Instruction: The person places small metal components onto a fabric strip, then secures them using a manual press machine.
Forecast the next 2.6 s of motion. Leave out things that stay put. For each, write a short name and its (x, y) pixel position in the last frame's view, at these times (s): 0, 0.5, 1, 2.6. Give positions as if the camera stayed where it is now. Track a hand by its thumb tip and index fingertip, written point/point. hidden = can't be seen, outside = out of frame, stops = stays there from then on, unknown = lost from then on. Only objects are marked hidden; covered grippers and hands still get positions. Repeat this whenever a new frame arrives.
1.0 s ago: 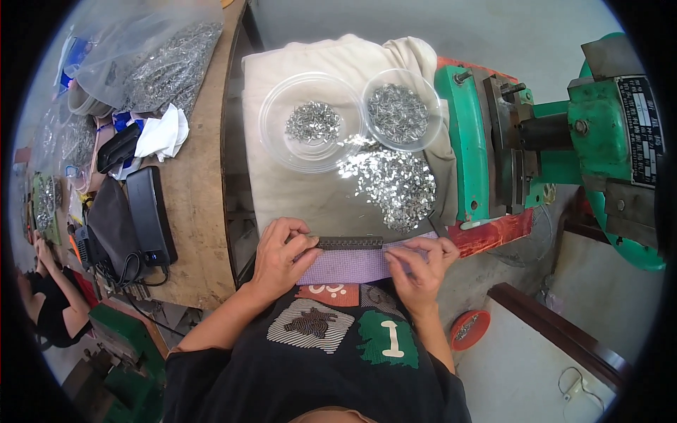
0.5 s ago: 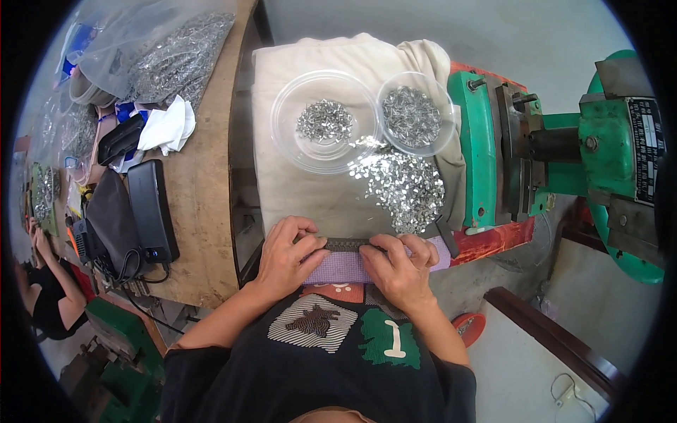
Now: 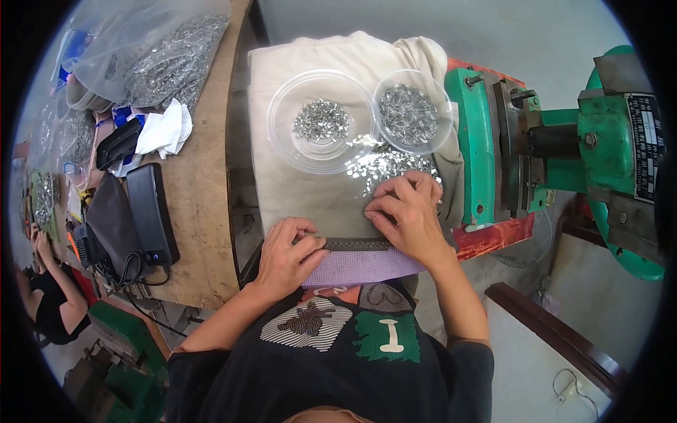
purple fabric strip: (362, 265) (362, 265) (362, 265) (384, 265)
left hand: (323, 257)/(319, 244) (322, 256)/(317, 243) (323, 254)/(319, 241) (308, 245)/(306, 230)
right hand: (377, 215)/(377, 210) (374, 218)/(375, 211) (367, 254)/(367, 245) (443, 248)/(452, 235)

